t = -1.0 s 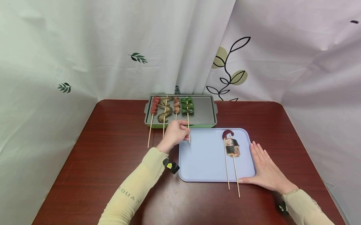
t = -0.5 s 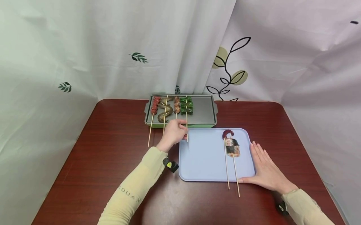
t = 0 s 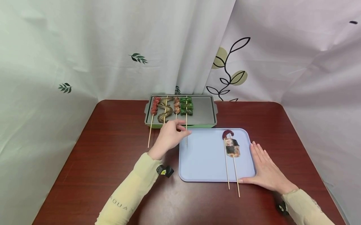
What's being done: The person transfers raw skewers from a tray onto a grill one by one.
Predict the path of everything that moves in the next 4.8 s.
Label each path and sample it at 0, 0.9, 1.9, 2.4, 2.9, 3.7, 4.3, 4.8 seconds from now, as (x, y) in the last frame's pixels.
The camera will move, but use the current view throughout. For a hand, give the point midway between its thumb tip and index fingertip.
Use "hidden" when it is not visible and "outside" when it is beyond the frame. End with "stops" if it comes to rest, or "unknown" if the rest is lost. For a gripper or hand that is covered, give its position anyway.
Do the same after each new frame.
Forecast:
red octopus tentacle skewer: (225, 144) (225, 144) (225, 144) (225, 144) (225, 144) (224, 143) (227, 132) (215, 116)
left hand: (187, 128) (210, 156) (225, 172) (227, 171) (228, 173) (224, 171) (223, 163) (212, 146)

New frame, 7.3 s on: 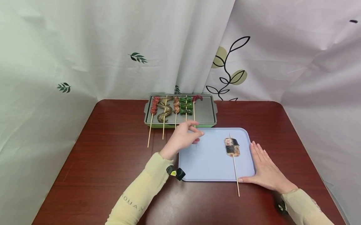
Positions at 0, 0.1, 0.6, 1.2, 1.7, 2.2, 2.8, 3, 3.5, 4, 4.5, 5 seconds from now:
fish chunk skewer: (232, 149) (232, 149) (232, 149) (232, 149) (232, 149) (232, 148) (231, 147) (230, 147) (230, 148) (231, 145) (228, 130) (213, 112)
left hand: (200, 129) (204, 131) (218, 152) (228, 166) (234, 171) (236, 171) (232, 170) (230, 171) (228, 172) (229, 171) (225, 156) (214, 134)

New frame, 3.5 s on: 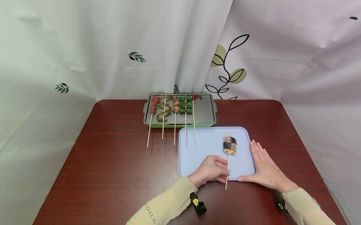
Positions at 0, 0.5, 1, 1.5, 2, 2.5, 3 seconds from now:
fish chunk skewer: (230, 147) (231, 145) (227, 129) (213, 112) (207, 108) stops
left hand: (228, 172) (229, 170) (225, 156) (214, 133) (208, 125) (207, 125) (199, 126)

